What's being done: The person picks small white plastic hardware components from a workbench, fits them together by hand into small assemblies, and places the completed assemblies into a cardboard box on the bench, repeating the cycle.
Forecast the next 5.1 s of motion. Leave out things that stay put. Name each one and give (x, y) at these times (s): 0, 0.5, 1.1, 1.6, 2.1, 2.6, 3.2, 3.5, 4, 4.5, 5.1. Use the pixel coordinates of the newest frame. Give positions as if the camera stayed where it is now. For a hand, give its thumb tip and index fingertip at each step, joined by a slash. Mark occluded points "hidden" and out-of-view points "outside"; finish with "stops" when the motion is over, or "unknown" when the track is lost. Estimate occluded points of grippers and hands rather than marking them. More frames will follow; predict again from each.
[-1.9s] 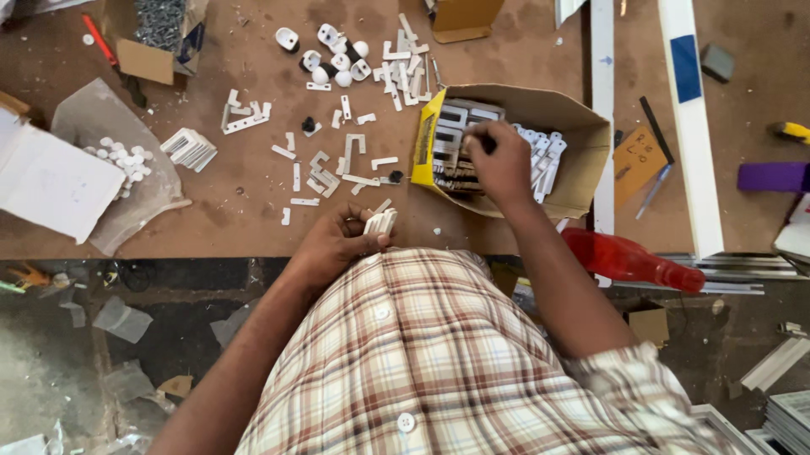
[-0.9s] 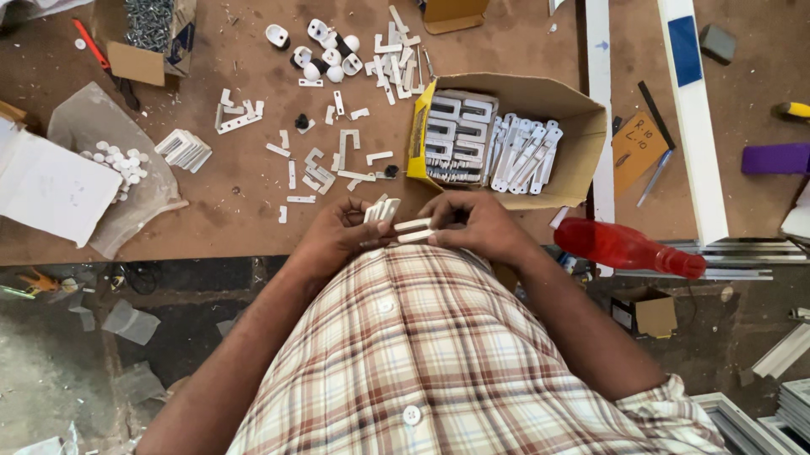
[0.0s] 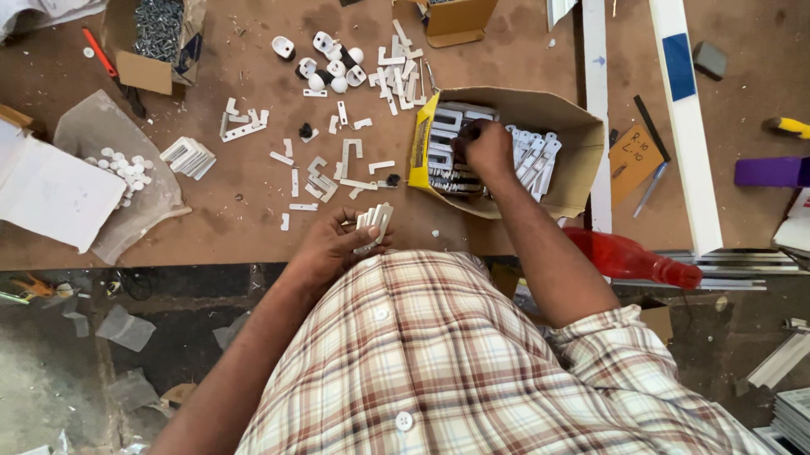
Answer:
stack of white slotted plates: (373, 222) (372, 222) (381, 233) (373, 228) (374, 222) (372, 221) (394, 215) (384, 205) (371, 204) (348, 209) (353, 212)
white slotted plate: hidden hidden hidden (397, 246) (478, 137) hidden hidden hidden hidden hidden hidden
left hand: (372, 228)/(370, 219) (373, 227)/(370, 219) (383, 247)/(377, 231) (380, 240)/(371, 227) (376, 231)/(370, 224) (375, 232)/(368, 222) (398, 236)/(392, 202) (396, 218)/(385, 192) (396, 207)/(388, 197) (371, 210)/(364, 201) (352, 220)/(365, 200)
right hand: (458, 143)/(464, 137) (443, 143)/(452, 137) (396, 235)/(390, 218) (408, 249)/(412, 236) (482, 147)/(489, 135) (481, 136)/(481, 124) (406, 226)/(403, 199) (421, 213)/(421, 192) (401, 226)/(408, 206) (476, 157)/(471, 140) (448, 167)/(451, 161)

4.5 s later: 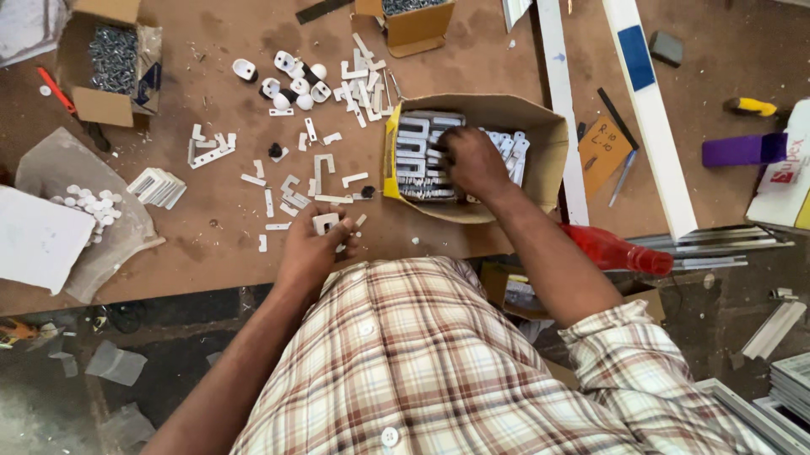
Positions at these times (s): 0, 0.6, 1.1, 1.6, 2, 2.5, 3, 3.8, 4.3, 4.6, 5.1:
stack of white slotted plates: (325, 224) (331, 227) (361, 238) (344, 222) (334, 218) (321, 226) (318, 229) hidden hidden hidden hidden
white slotted plate: hidden hidden hidden (379, 242) (420, 197) hidden hidden hidden hidden hidden hidden
white slotted plate: hidden hidden hidden hidden hidden hidden hidden hidden (295, 209) (307, 188) (359, 235)
left hand: (348, 223)/(341, 215) (330, 234)/(342, 213) (374, 250)/(371, 240) (363, 228)/(358, 219) (356, 222)/(356, 217) (339, 229)/(339, 225) (337, 232)/(337, 229) (317, 232)/(319, 224) (293, 214)/(287, 198) (298, 196)/(293, 185) (349, 243)/(348, 236)
right hand: (450, 161)/(444, 145) (421, 174)/(423, 168) (384, 249)/(383, 234) (388, 250)/(379, 228) (427, 214)/(423, 179) (445, 175)/(445, 162) (433, 177)/(428, 159) (418, 171)/(423, 168) (312, 231)/(308, 213) (318, 206)/(320, 188) (374, 232)/(374, 218)

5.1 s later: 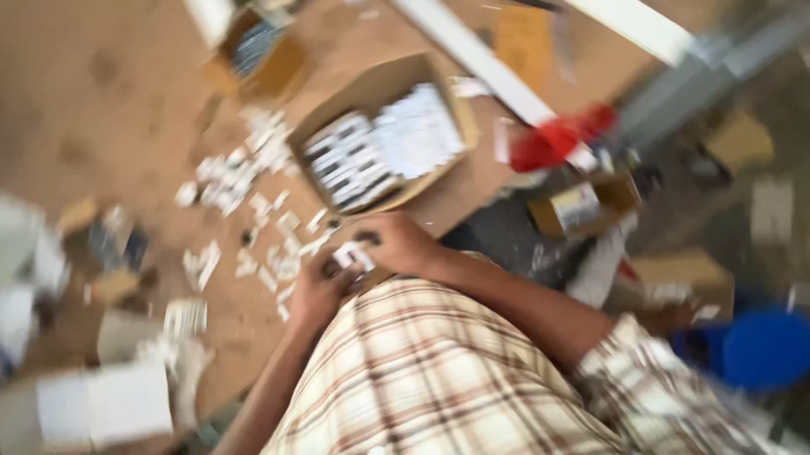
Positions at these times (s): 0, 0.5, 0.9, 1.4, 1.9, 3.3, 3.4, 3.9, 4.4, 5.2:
thick stack of white slotted plates: (186, 316) (186, 316) (186, 316) (186, 316) (186, 316) (165, 323) (164, 322) (296, 281) (269, 294) (295, 280)
left hand: (351, 268)/(350, 262) (338, 268)/(337, 256) (336, 271)/(316, 239) (318, 296)/(284, 270) (319, 308)/(298, 289) (176, 323)/(137, 311) (192, 319)/(161, 314) (316, 291)/(307, 285) (286, 299)/(276, 283) (314, 288)/(315, 272)
right hand: (359, 246)/(352, 234) (347, 258)/(358, 263) (361, 253)/(361, 252) (332, 143)/(331, 132) (329, 136)/(323, 135) (427, 198)/(428, 191) (407, 204)/(409, 198) (324, 144)/(332, 135) (314, 152)/(317, 139) (335, 282)/(319, 259)

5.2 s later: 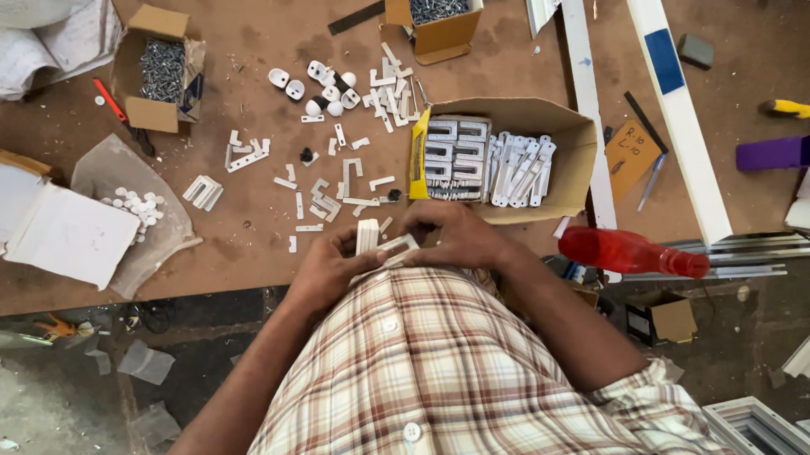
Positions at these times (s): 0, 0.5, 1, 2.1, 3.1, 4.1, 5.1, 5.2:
white slotted plate: hidden hidden hidden (422, 249) (441, 153) hidden hidden hidden
white slotted plate: hidden hidden hidden hidden hidden hidden (451, 202) (479, 159)
right hand: (409, 264)/(404, 235) (451, 160)/(456, 149) (448, 158)/(449, 151) (439, 259)/(435, 242) (454, 163)/(447, 154) (451, 164)/(452, 155) (459, 209)/(454, 189) (486, 167)/(488, 149)

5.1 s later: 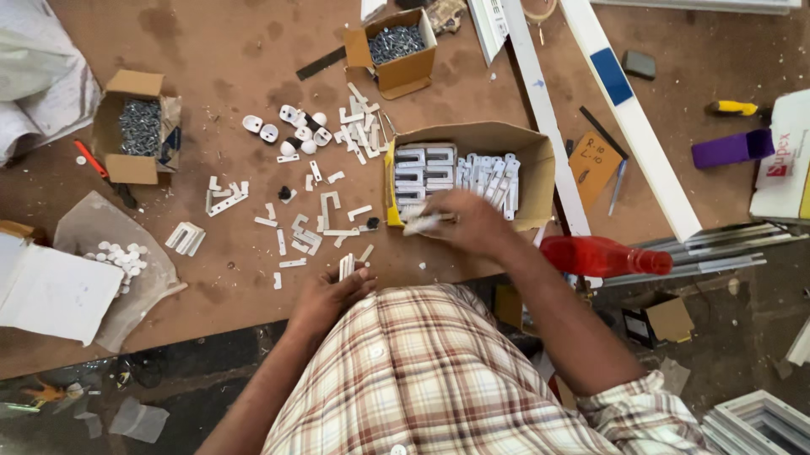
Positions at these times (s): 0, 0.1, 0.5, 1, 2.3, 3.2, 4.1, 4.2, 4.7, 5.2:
white slotted plate: (424, 224) (448, 180) hidden hidden hidden hidden hidden hidden hidden hidden
white slotted plate: hidden hidden hidden hidden hidden hidden hidden hidden (381, 266) (413, 157)
left hand: (361, 271)/(364, 268) (359, 272)/(363, 270) (352, 270)/(356, 267) (371, 280)/(369, 271) (364, 265)/(373, 266) (363, 265)/(371, 258) (379, 283)/(374, 271) (380, 283)/(379, 267) (360, 262)/(372, 258) (351, 265)/(365, 264)
right hand: (432, 230)/(425, 210) (455, 187)/(455, 170) (450, 167)/(449, 152) (402, 216)/(401, 201) (403, 256)/(396, 248) (453, 186)/(450, 170) (391, 270)/(381, 246) (376, 271)/(373, 258) (400, 276)/(402, 263) (433, 170)/(425, 157)

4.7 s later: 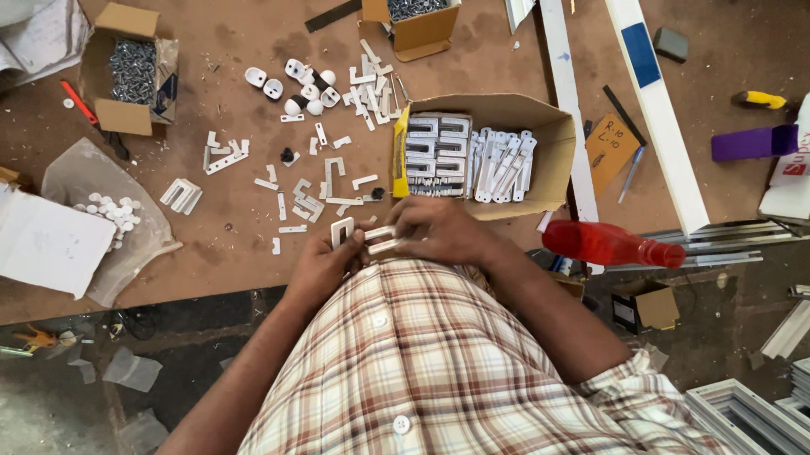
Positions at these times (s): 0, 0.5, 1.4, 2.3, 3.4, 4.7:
thick stack of white slotted plates: (342, 231) (336, 235) (360, 240) hidden hidden hidden
small stack of white slotted plates: (181, 196) (181, 196) (181, 196) (181, 196) (181, 196) (365, 252)
white slotted plate: (382, 239) (422, 127) hidden hidden hidden hidden
left hand: (360, 233)/(373, 230) (350, 235)/(365, 235) (345, 243)/(368, 234) (352, 231)/(353, 220) (234, 220)/(206, 202) (377, 268)/(379, 235)
right hand: (401, 251)/(404, 237) (442, 142)/(435, 128) (374, 248)/(367, 225) (444, 159)/(446, 149) (461, 166)/(469, 158) (379, 253)/(377, 236)

